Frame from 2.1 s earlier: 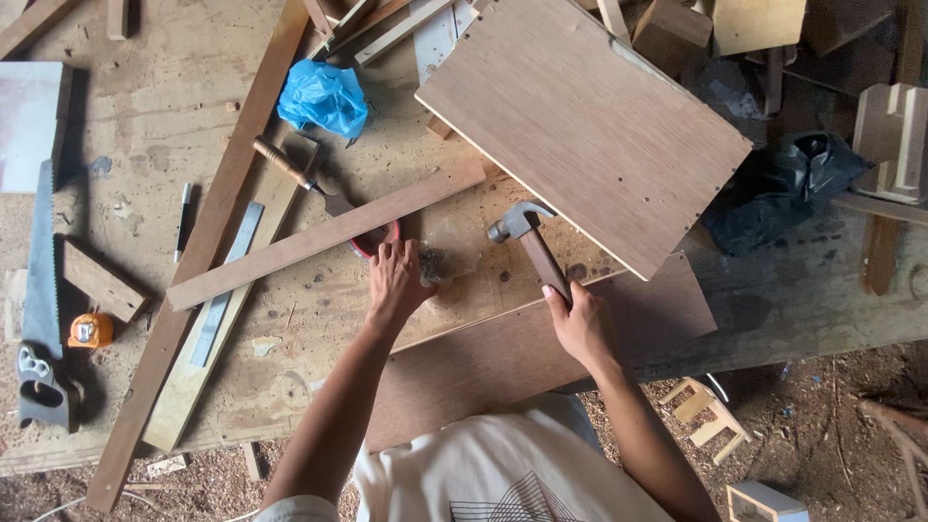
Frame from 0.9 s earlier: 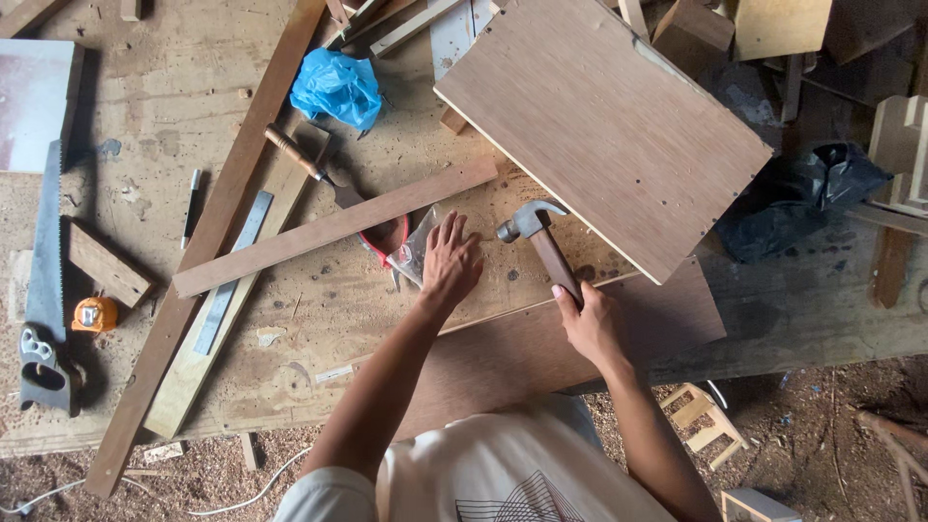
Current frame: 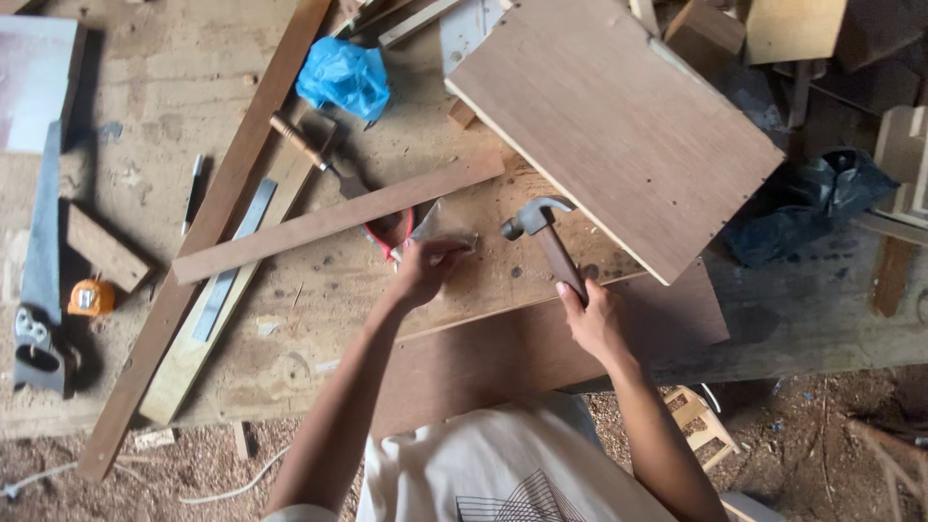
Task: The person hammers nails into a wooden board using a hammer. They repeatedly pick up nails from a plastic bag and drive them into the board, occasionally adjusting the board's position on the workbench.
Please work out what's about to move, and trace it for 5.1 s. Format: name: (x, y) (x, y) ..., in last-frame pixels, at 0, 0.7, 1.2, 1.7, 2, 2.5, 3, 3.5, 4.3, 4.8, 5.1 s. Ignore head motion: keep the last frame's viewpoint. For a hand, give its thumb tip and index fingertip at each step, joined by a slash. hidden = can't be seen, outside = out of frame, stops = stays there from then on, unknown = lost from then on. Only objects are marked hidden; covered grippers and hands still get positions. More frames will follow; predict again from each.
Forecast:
claw hammer with wooden handle: (558, 255) (555, 248) (556, 249) (558, 249) (560, 249) (562, 253) (555, 302) (539, 370) (536, 369) (532, 368) (529, 366)
small metal nail: (470, 249) (451, 320) (453, 324) (454, 324) (455, 325) (457, 325) (456, 325) stops
left hand: (455, 255)/(460, 245) (447, 324)/(449, 319) (450, 328)/(449, 322) (451, 329)/(452, 323) (451, 331)/(454, 323) (454, 333)/(454, 324) (454, 333)/(455, 325) (450, 332)/(453, 321) stops
right hand: (560, 285)/(571, 302) (556, 277)/(560, 285) (555, 277)/(562, 286) (558, 277)/(562, 285) (558, 278)/(564, 286) (563, 282)/(569, 294) (555, 331)/(561, 342) (536, 385)/(553, 388) (535, 384)/(546, 387) (532, 386)/(540, 386) (526, 384)/(538, 388)

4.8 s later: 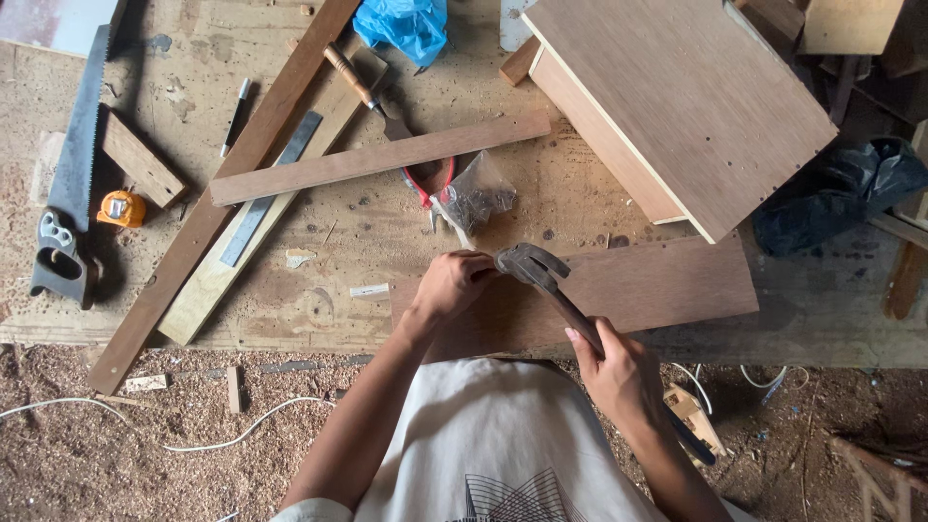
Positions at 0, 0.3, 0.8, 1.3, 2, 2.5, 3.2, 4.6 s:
claw hammer with wooden handle: (577, 318) (575, 315) (571, 311) (554, 251) (554, 243) (579, 258) (586, 261) (590, 267)
small metal nail: (494, 268) (497, 268) (496, 267) (446, 278) (382, 292) (385, 294) (383, 293) (506, 284)
left hand: (495, 272)/(497, 264) (495, 271)/(495, 263) (495, 272)/(495, 263) (472, 264)/(482, 246) (382, 308)/(380, 287) (386, 305)/(384, 287) (385, 305)/(381, 291) (502, 289)/(501, 281)
right hand: (576, 334)/(583, 337) (572, 331)/(581, 337) (567, 326)/(575, 330) (539, 280)/(570, 279) (538, 282)/(564, 281) (574, 288)/(583, 305) (583, 289)/(592, 306) (590, 287)/(601, 296)

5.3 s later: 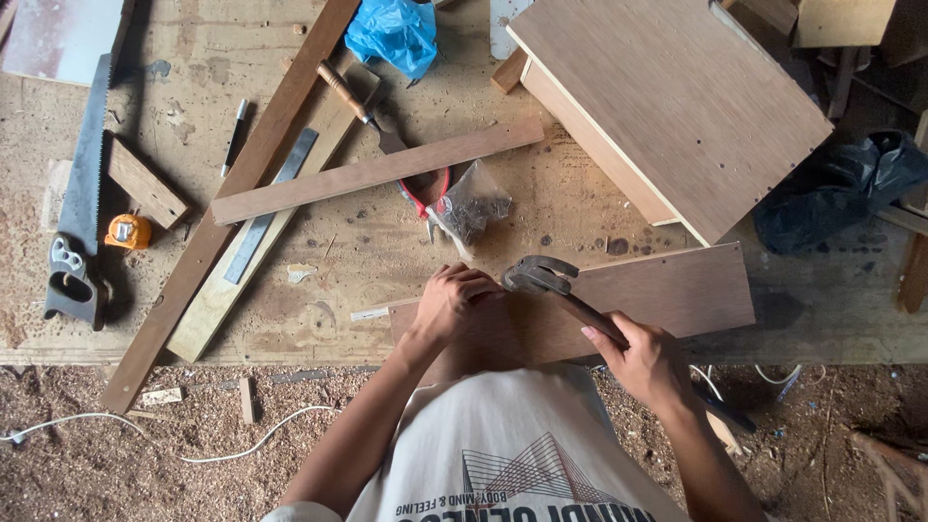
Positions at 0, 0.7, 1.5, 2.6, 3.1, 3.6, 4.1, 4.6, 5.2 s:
claw hammer with wooden handle: (597, 322) (597, 330) (597, 336) (591, 339) (590, 341) (595, 333) (579, 341) (598, 360) (608, 351)
left hand: (493, 299)/(498, 291) (487, 293)/(496, 287) (490, 298)/(494, 290) (490, 296)/(495, 286) (492, 299)/(496, 288) (494, 290)/(487, 282) (470, 284)/(456, 296) (471, 283)/(450, 301) (469, 284)/(449, 302)
right hand: (590, 331)/(602, 333) (591, 341)/(602, 345) (593, 347)/(603, 349) (584, 349)/(593, 345) (581, 346)/(591, 342) (589, 341)/(595, 342) (568, 349)/(581, 348) (585, 355)/(593, 356) (600, 362)/(605, 357)

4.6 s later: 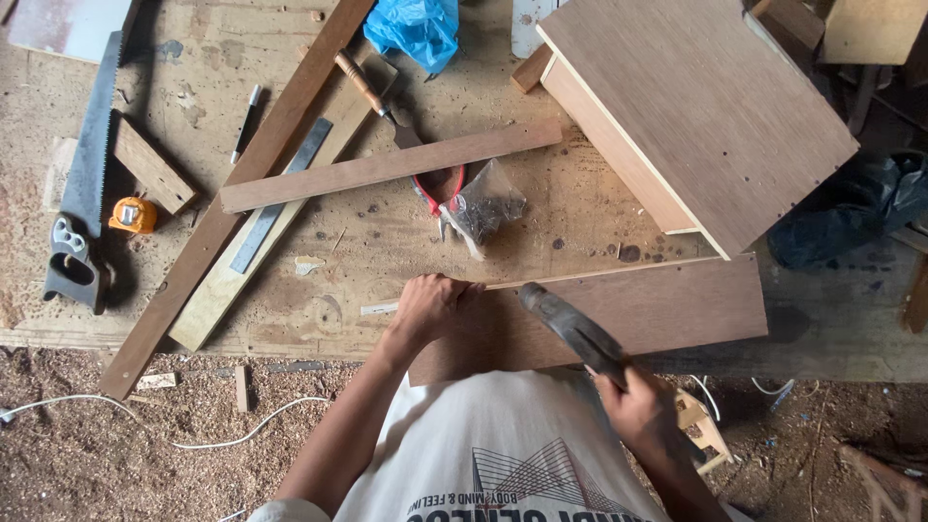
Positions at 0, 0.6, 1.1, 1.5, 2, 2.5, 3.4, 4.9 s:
claw hammer with wooden handle: (608, 367) (619, 359) (616, 365) (587, 364) (588, 353) (582, 359) (614, 355) (609, 361)
right hand: (595, 361)/(603, 363) (611, 370)/(616, 365) (609, 370)/(617, 367) (579, 364)/(586, 354) (583, 361)/(592, 365) (578, 371)/(589, 370) (605, 367)/(616, 363) (599, 369)/(609, 367)

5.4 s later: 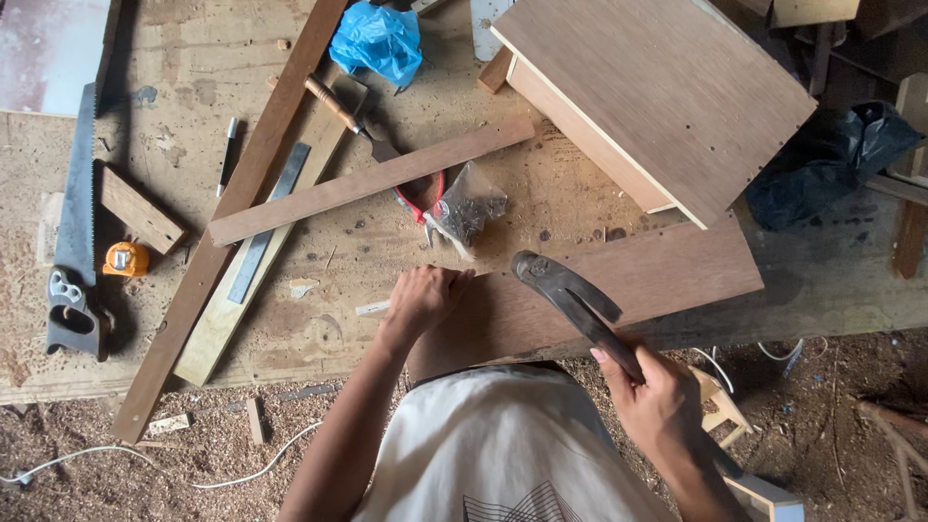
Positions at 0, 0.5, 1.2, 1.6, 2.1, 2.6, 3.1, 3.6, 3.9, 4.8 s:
claw hammer with wooden handle: (609, 344) (598, 335) (600, 330) (583, 327) (568, 336) (572, 342) (588, 337) (602, 324) (572, 326) (595, 336)
left hand: (471, 272)/(452, 293) (472, 271)/(453, 295) (472, 270)/(452, 293) (470, 272)/(450, 296) (470, 272)/(450, 296) (469, 274)/(452, 296) (469, 273)/(452, 294) (469, 274)/(451, 292) (468, 273)/(450, 294) (483, 297)/(487, 289)
right hand: (600, 354)/(615, 374) (591, 346)/(599, 354) (589, 344)/(600, 351) (579, 337)/(583, 349) (558, 345)/(574, 352) (564, 346)/(573, 353) (574, 341)/(583, 343) (592, 343)/(599, 352) (567, 333)/(576, 340) (590, 345)/(600, 361)

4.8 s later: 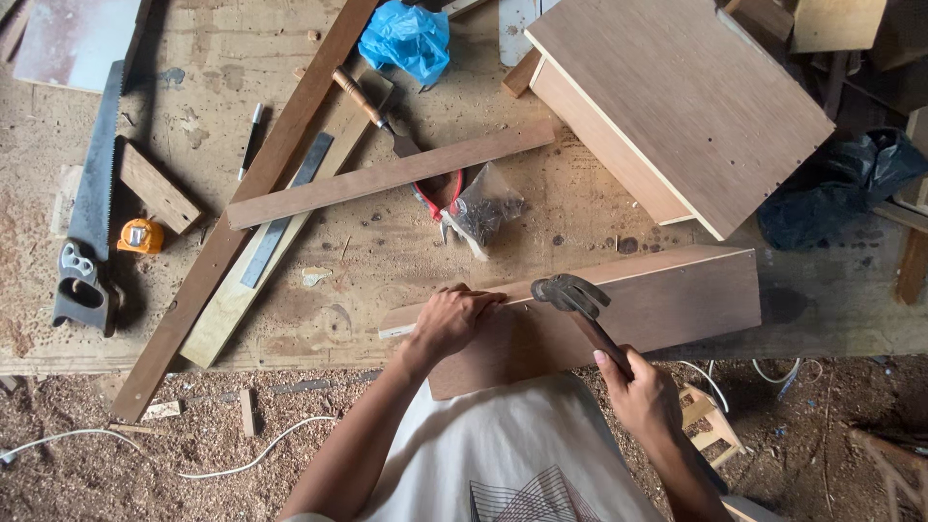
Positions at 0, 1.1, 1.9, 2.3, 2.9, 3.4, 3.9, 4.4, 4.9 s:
claw hammer with wooden handle: (606, 348) (614, 347) (604, 322) (601, 308) (619, 326) (611, 315) (600, 295) (595, 311) (610, 313)
long reddish plywood board: (592, 319) (593, 313) (594, 295) (592, 288) (592, 290) (588, 302) (586, 298) stops
left hand: (498, 302)/(502, 295) (500, 295)/(509, 287) (496, 268)/(485, 272) (492, 263)/(483, 264) (503, 355)/(484, 260) (486, 353)/(486, 264) stops
right hand: (601, 356)/(610, 373) (615, 361)/(632, 350) (603, 338)/(616, 305) (595, 326)/(613, 297) (618, 350)/(637, 312) (607, 341)/(632, 311) (589, 317)/(613, 292) (585, 327)/(609, 310) (610, 325)/(616, 336)

